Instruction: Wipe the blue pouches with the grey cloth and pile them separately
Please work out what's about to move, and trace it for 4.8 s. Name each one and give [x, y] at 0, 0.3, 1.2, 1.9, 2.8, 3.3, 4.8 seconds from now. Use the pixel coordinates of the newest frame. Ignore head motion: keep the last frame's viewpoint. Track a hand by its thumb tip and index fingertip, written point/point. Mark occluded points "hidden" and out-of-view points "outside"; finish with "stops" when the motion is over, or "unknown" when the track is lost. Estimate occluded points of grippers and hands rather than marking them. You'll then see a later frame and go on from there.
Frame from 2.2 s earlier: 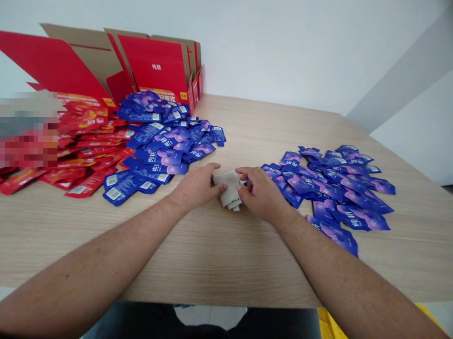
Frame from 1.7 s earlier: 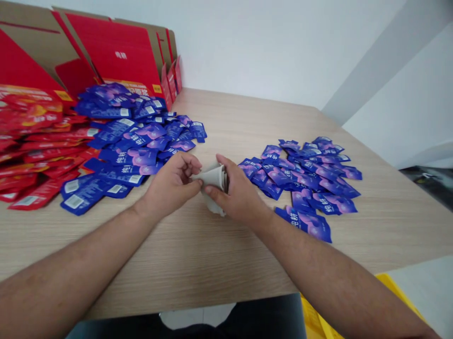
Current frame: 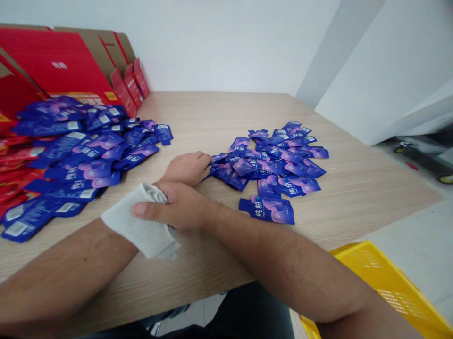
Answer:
grey cloth: [140, 220] [141, 221] [167, 195] [173, 188] [177, 196] [186, 175] [166, 215]
blue pouch: [216, 161] [190, 139] [105, 186] [106, 166] [95, 194] [111, 208] [100, 191]
left hand: [209, 167]/[211, 163] [186, 144]/[181, 141] [154, 179]/[166, 173] [154, 172]/[168, 176] [162, 184]/[170, 173] [162, 174]/[177, 188] [146, 169]/[147, 172]
right hand: [123, 219]/[143, 218] [119, 222]/[137, 215] [159, 193]/[169, 186] [168, 181]/[175, 174] [169, 192]/[175, 184] [177, 171]/[184, 166] [171, 217]/[159, 209]

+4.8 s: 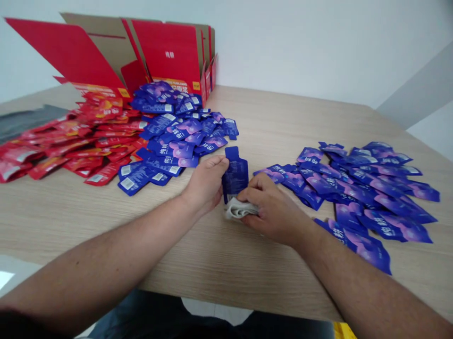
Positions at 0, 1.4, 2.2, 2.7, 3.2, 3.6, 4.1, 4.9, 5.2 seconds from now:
grey cloth: [241, 209] [244, 201] [235, 202] [233, 204] [230, 209] [233, 206] [238, 204] [256, 184] [243, 196]
blue pouch: [235, 177] [219, 179] [235, 124] [221, 118] [220, 122] stops
blue pouch: [268, 176] [268, 176] [268, 176] [268, 176] [268, 176] [273, 168] [246, 164] [247, 186] [248, 174]
left hand: [234, 159]/[235, 163] [208, 194]/[220, 183] [250, 138]/[246, 134] [239, 129]/[232, 124] [263, 159]/[255, 153] [270, 181]/[262, 167] [250, 176]/[251, 162] [242, 166]/[252, 178] [242, 165]/[253, 179]
right hand: [245, 212]/[237, 201] [247, 206]/[240, 194] [239, 209]/[231, 195] [238, 209]/[230, 195] [233, 215]/[228, 201] [234, 213]/[230, 199] [239, 211]/[232, 196] [253, 188]/[251, 177] [250, 196]/[246, 185]

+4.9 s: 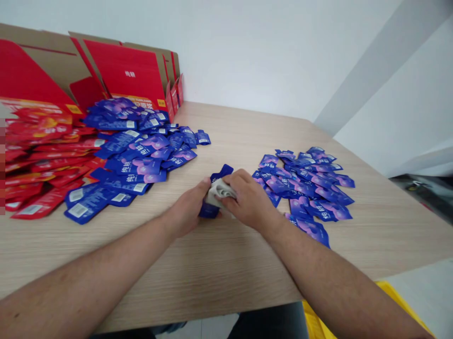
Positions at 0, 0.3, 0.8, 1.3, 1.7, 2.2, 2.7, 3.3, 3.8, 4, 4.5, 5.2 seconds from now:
grey cloth: [222, 192] [212, 205] [226, 187] [227, 189] [225, 193] [235, 181] [221, 196] [244, 174] [246, 173] [245, 175] [217, 207] [211, 221]
blue pouch: [214, 195] [213, 184] [212, 198] [211, 204] [209, 207] [212, 201] [209, 193] [216, 197] [217, 204] [213, 208] [208, 200] [206, 200]
left hand: [209, 177]/[219, 187] [209, 176]/[220, 188] [208, 177]/[223, 187] [211, 178]/[226, 189] [213, 177]/[227, 190] [212, 177]/[226, 190] [205, 175]/[224, 184] [213, 181]/[229, 188] [223, 192]/[223, 181] [221, 190]/[222, 190] [211, 184]/[211, 184] [208, 185]/[211, 182]
right hand: [220, 196]/[217, 187] [218, 204]/[213, 195] [222, 192]/[222, 184] [225, 187]/[227, 182] [226, 186]/[228, 180] [229, 181]/[232, 178] [218, 199]/[217, 190] [240, 170]/[244, 168] [242, 167]/[248, 163] [240, 170]/[245, 167] [217, 205]/[216, 198] [215, 225]/[208, 219]

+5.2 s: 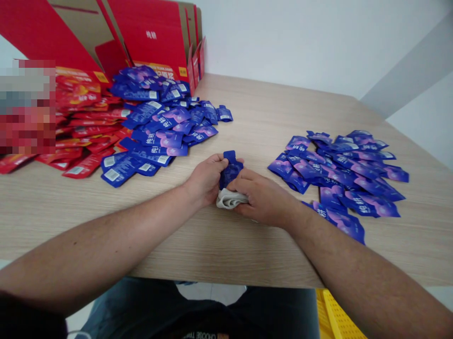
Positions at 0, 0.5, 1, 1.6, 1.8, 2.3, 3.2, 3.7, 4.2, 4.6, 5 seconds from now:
grey cloth: [231, 199] [268, 157] [261, 160] [254, 163] [251, 164] [244, 170] [234, 195] [235, 195] [248, 181] [262, 164] [260, 162]
blue pouch: [229, 175] [235, 192] [221, 159] [212, 91] [214, 114] [224, 112] stops
blue pouch: hidden hidden hidden hidden hidden hidden [305, 171] [283, 171] [262, 163] [252, 172] [249, 179]
left hand: [230, 162]/[233, 159] [239, 168]/[243, 166] [227, 140]/[225, 143] [214, 86]/[213, 87] [216, 107]/[215, 107] [229, 119]/[232, 120] [296, 174]/[314, 168] [296, 165]/[299, 165] [264, 167]/[279, 163] [255, 199]/[264, 195] [251, 187]/[258, 171]
right hand: [235, 203]/[229, 196] [264, 153]/[267, 149] [258, 156]/[261, 152] [251, 163]/[251, 156] [250, 166]/[248, 158] [244, 172]/[241, 163] [231, 195]/[223, 177] [231, 196]/[224, 173] unknown

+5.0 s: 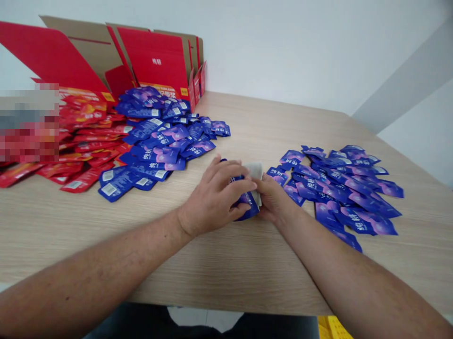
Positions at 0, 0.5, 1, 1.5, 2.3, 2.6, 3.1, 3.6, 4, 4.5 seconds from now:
grey cloth: [254, 179] [252, 178] [242, 188] [248, 186] [239, 176] [228, 202] [225, 202] [255, 168] [236, 188] [246, 174]
blue pouch: [243, 196] [227, 184] [222, 188] [226, 197] [216, 194] [216, 188] [217, 180] [223, 190] [218, 180] [225, 181]
left hand: [246, 204]/[251, 188] [237, 176]/[226, 165] [232, 173]/[241, 172] [228, 171]/[244, 180] [221, 162]/[237, 173] [220, 163]/[239, 175] [213, 157]/[234, 165] [234, 178]/[233, 175] [224, 170]/[229, 173] [227, 172]/[230, 178]
right hand: [243, 177]/[238, 173] [240, 175]/[244, 166] [238, 181]/[248, 170] [242, 181]/[248, 179] [234, 169]/[240, 166] [224, 203]/[227, 198] [225, 203]/[222, 196] [252, 162]/[256, 159] [230, 190]/[234, 186] [243, 170]/[247, 168]

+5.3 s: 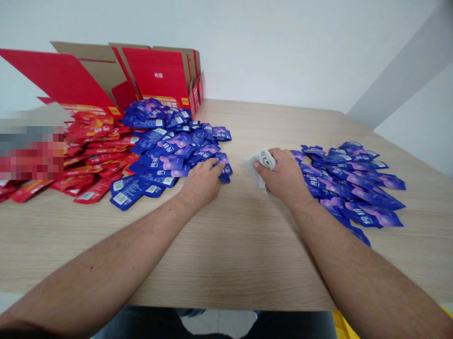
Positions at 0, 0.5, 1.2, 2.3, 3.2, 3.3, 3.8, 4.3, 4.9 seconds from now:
grey cloth: [260, 167] [257, 171] [247, 181] [255, 175] [250, 189] [250, 190] [246, 191] [245, 194] [248, 190]
blue pouch: [223, 169] [214, 160] stops
blue pouch: hidden hidden hidden [246, 201] [237, 192] [236, 191] [228, 188] stops
left hand: [216, 177]/[224, 165] [226, 180]/[222, 166] [218, 177]/[223, 165] [244, 203]/[242, 186] [239, 212]/[241, 170] [238, 210]/[240, 167] [241, 179]/[249, 181] [235, 178]/[246, 178] [226, 170]/[244, 176]
right hand: [257, 164]/[260, 162] [253, 167]/[256, 166] [242, 178]/[245, 176] [251, 167]/[251, 168] [239, 185]/[241, 179] [239, 188]/[242, 182] [241, 190]/[236, 181] [237, 191]/[234, 185] [242, 184]/[241, 178]

